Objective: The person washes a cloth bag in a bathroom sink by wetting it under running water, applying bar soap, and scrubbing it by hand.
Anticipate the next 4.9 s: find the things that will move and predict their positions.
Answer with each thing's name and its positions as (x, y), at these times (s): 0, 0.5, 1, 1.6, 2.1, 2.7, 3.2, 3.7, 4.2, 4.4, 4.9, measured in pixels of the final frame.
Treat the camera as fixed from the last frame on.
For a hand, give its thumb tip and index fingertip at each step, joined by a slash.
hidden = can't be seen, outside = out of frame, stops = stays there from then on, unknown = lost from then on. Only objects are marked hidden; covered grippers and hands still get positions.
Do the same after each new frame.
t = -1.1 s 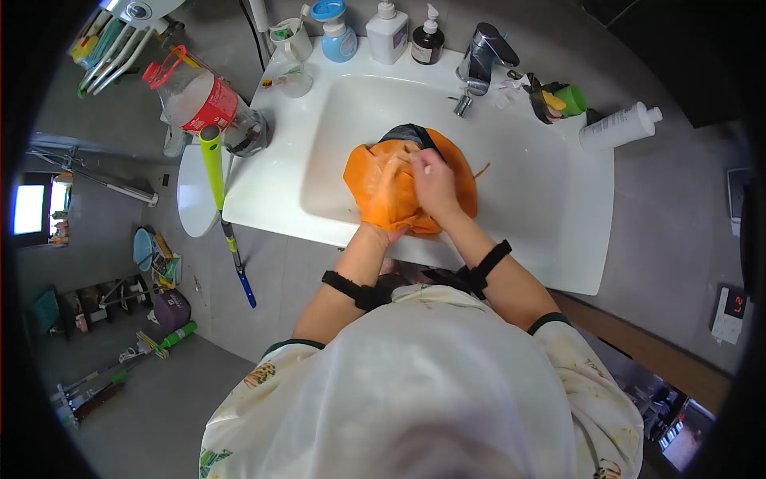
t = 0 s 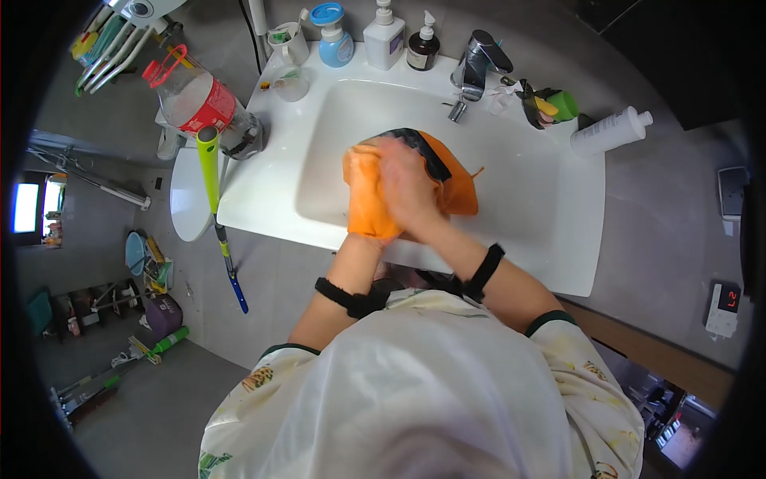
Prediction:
orange cloth bag with black patch: (407, 182) (407, 187) (421, 202) (408, 201) (397, 206) (405, 197) (409, 196) (401, 182) (458, 175) (475, 179) (457, 187)
left hand: (384, 171)/(401, 151) (386, 173)/(403, 154) (383, 174)/(413, 159) (392, 184)/(404, 161) (404, 177)/(407, 149) (411, 176)/(407, 145) (372, 176)/(389, 160) (371, 156)/(396, 150) (341, 180)/(335, 177) (433, 165)/(414, 122) (434, 177)/(446, 156)
right hand: (386, 168)/(386, 150) (416, 139)/(411, 138) (414, 162)/(410, 146) (381, 199)/(369, 174) (388, 156)/(383, 140) (365, 212)/(356, 192) (381, 185)/(371, 169) (452, 153)/(433, 149) (556, 138)/(541, 127) (530, 135)/(507, 126) (506, 147)/(504, 141)

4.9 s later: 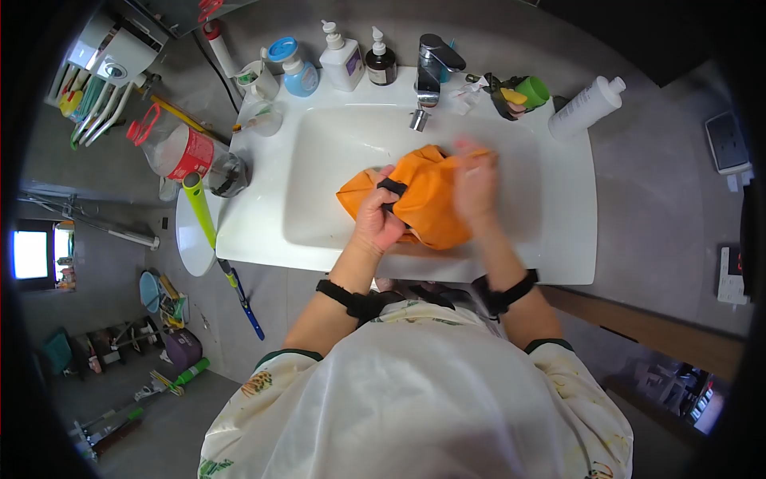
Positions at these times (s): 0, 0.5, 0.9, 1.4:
left hand: (395, 190)/(405, 166) (371, 187)/(399, 179) stops
right hand: (465, 146)/(465, 140) (398, 168)/(392, 159) (392, 160)/(387, 159) (389, 179)/(389, 167)

